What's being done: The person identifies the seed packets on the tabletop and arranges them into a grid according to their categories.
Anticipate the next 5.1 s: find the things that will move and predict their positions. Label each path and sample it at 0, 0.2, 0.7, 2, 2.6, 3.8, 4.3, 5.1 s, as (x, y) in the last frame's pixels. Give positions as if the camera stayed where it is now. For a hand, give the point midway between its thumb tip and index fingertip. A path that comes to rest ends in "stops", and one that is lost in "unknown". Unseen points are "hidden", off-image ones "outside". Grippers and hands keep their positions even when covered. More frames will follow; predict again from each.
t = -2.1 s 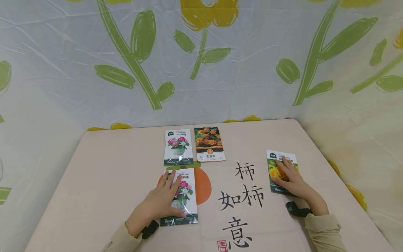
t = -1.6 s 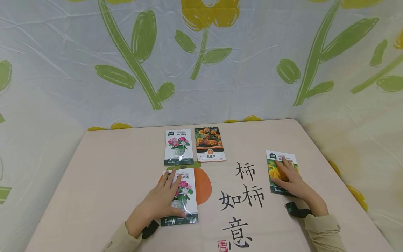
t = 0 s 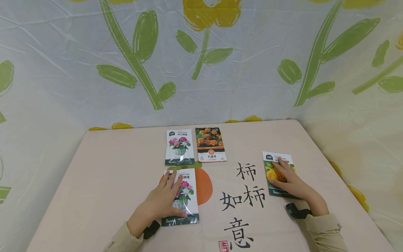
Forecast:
yellow flower seed packet: (281, 174) (279, 174) (276, 175) (269, 178) (266, 180) hidden (257, 187) (253, 189)
right hand: (277, 172) (277, 172) (274, 173) (267, 176) (264, 179) unknown

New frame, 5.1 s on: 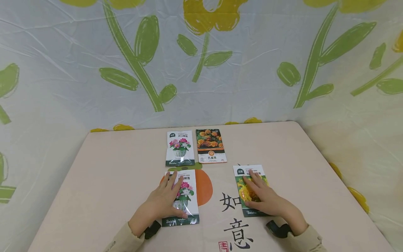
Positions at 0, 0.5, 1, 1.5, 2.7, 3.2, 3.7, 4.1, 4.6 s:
yellow flower seed packet: (252, 190) (249, 190) (246, 191) (240, 193) hidden (221, 194) (218, 193) hidden hidden

